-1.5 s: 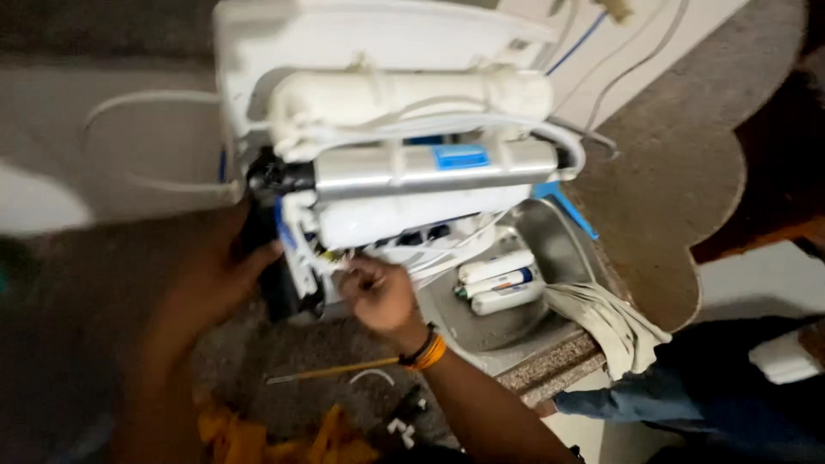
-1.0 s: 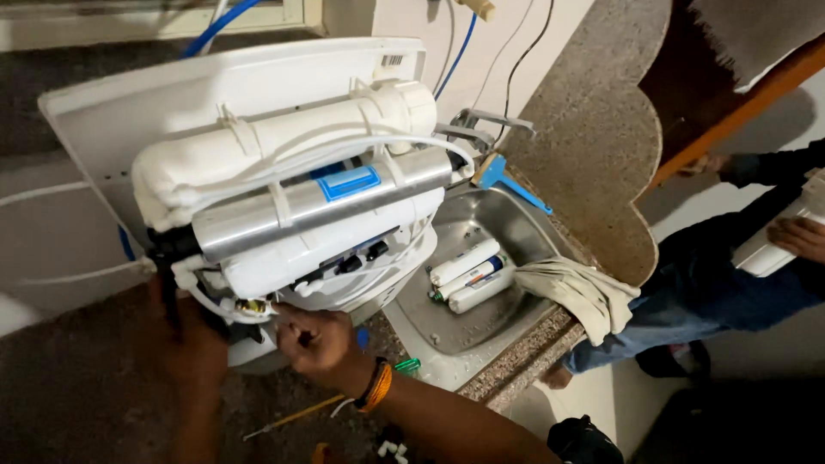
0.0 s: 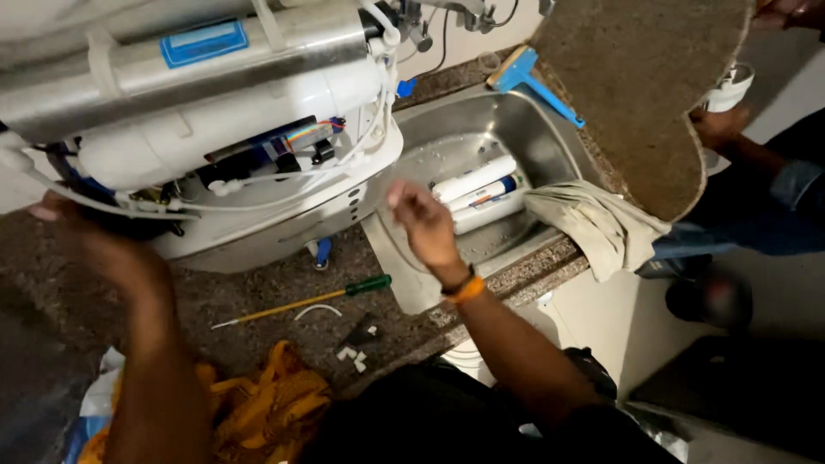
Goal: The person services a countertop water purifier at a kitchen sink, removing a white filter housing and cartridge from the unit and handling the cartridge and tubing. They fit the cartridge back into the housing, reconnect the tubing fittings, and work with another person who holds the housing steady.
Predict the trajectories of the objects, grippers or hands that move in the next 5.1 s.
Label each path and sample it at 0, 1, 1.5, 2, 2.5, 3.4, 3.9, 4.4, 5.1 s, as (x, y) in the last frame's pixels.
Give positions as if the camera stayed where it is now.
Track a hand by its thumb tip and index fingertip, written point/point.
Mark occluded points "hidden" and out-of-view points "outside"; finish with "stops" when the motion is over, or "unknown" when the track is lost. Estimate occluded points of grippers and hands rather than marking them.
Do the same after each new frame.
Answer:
white countertop water purifier: (206, 116) (206, 116) (206, 116) (222, 95) (227, 90) (225, 103) (259, 97) (269, 113) (226, 89)
left hand: (71, 214)/(66, 182) (150, 289)/(90, 288) (410, 157)/(372, 129) (403, 157)/(401, 137) (432, 131)/(383, 118) (415, 127)/(377, 101) (401, 124)/(388, 123) (396, 143)/(397, 142) (386, 165)/(366, 151)
right hand: (393, 205)/(392, 187) (396, 113)/(386, 86) (401, 74)/(393, 68) (378, 83)/(368, 81) (374, 86)/(379, 92) (389, 99)/(381, 94) (391, 94)/(378, 96) (414, 115)/(374, 85) (393, 92)/(386, 82)

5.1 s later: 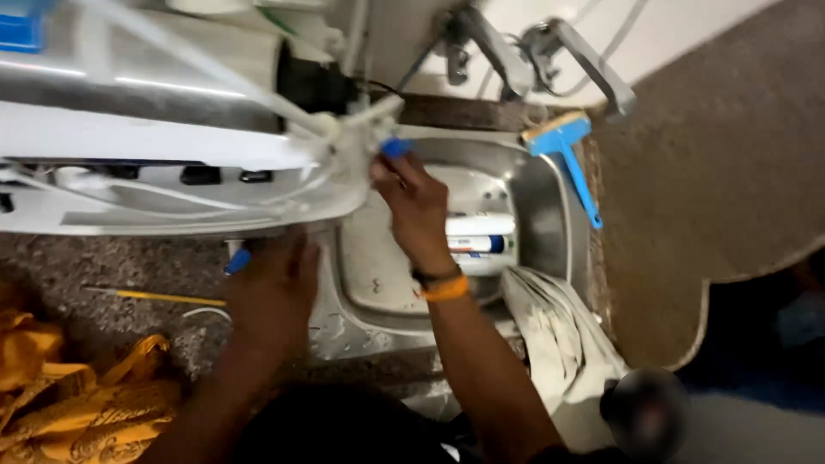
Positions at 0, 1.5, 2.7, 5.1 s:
white countertop water purifier: (161, 110) (161, 110) (149, 89) (156, 72)
left hand: (325, 255)/(311, 230) (127, 216)/(25, 219) outside (151, 280)/(102, 247)
right hand: (378, 172)/(377, 156) (202, 278)/(227, 224) (220, 279)/(213, 222) outside

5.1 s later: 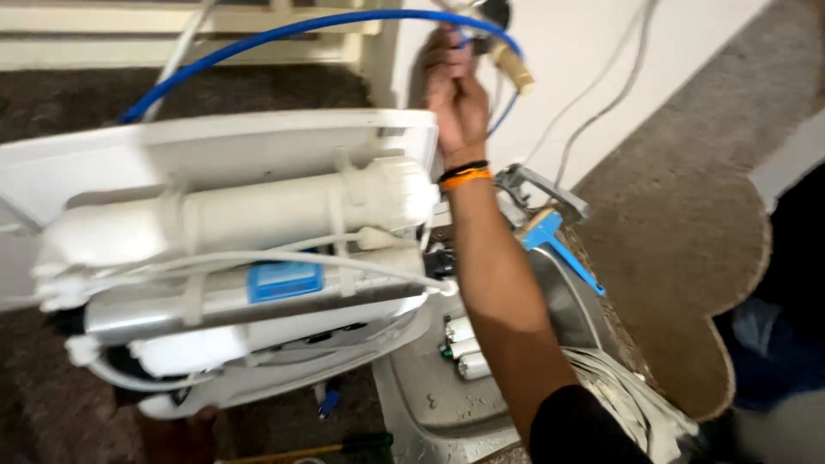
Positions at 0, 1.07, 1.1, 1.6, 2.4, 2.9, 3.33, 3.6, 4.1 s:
white countertop water purifier: (239, 264) (254, 267) (255, 267) (250, 241) (283, 294) (263, 309) (269, 308) (309, 285) (312, 256)
left hand: (242, 450)/(197, 428) (214, 404)/(155, 385) (213, 403)/(156, 385) (215, 382)/(148, 367) (206, 393)/(155, 369) (356, 427)/(327, 402) (290, 431)/(254, 417) (115, 389)/(96, 366) (149, 342)/(118, 323)
right hand: (470, 59)/(450, 21) (461, 63)/(455, 78) (461, 62)/(453, 78) unknown

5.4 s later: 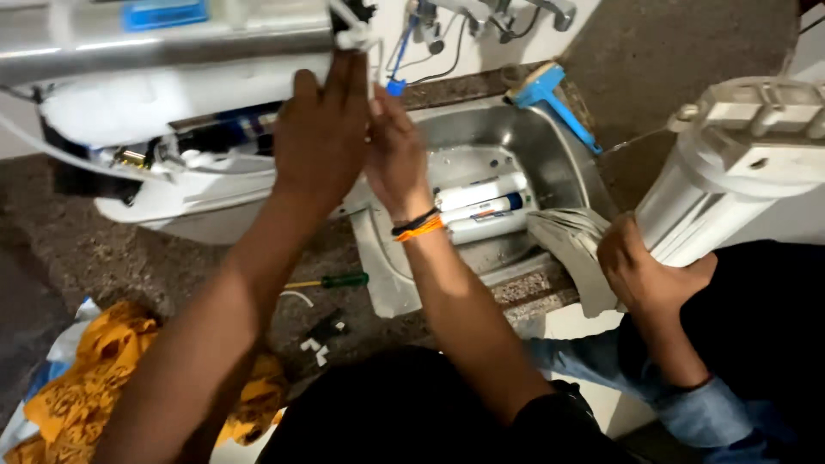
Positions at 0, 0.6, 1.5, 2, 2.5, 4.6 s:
long white filter cartridge: (193, 98) (249, 80) (209, 103) (220, 102) (226, 96) (226, 122)
left hand: (357, 119)/(356, 58) (390, 90)/(388, 64) (375, 111)/(365, 97) (391, 109)/(380, 101) (394, 101)/(381, 94) (134, 105)/(146, 90)
right hand: (378, 108)/(369, 84) (371, 127)/(371, 100) (370, 143)/(366, 106) (377, 135)/(372, 95) (387, 131)/(376, 94) (405, 102)/(390, 80)

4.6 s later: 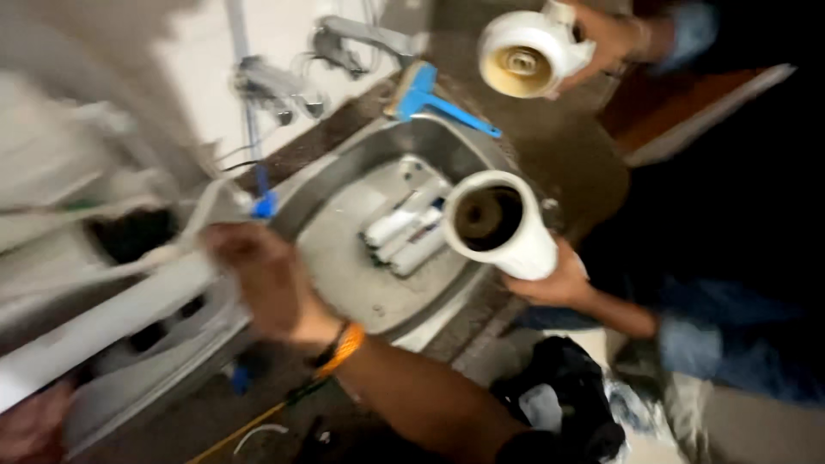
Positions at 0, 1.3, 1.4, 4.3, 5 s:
long white filter cartridge: (90, 329) (51, 407) (61, 403) (113, 369) (20, 449)
short white tube piece: hidden (202, 405) hidden (202, 360) (228, 389)
left hand: outside outside/(61, 316) outside/(74, 300) outside/(71, 337) (81, 425)/(125, 361)
right hand: (257, 250)/(227, 236) (202, 368)/(194, 340) (205, 362)/(200, 336) (467, 228)/(447, 200) (344, 327)/(326, 299)

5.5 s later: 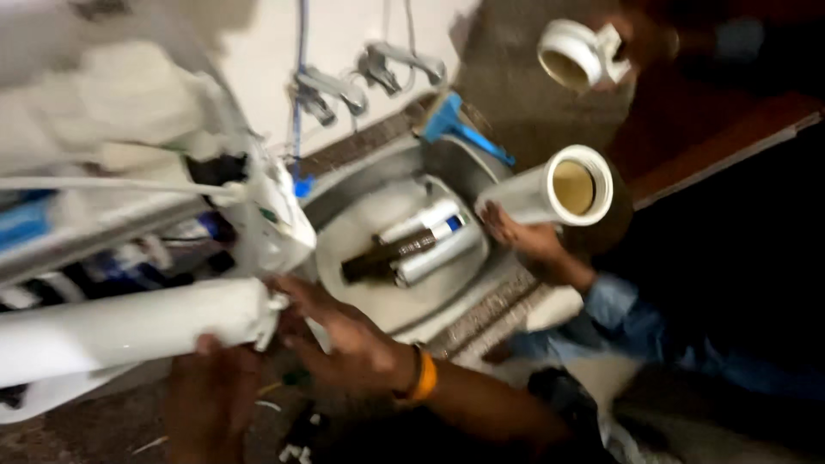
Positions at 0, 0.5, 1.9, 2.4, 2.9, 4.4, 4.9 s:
long white filter cartridge: (116, 333) hidden (237, 327) (238, 318) (206, 337) (150, 355) (141, 361)
short white tube piece: (267, 331) (315, 284) (262, 337) hidden hidden hidden hidden
right hand: (290, 348)/(275, 277) (295, 291)/(291, 277) (276, 352)/(276, 350) (283, 333)/(282, 336) (300, 334)/(297, 336) (314, 334)/(305, 331) (317, 330)/(305, 350)

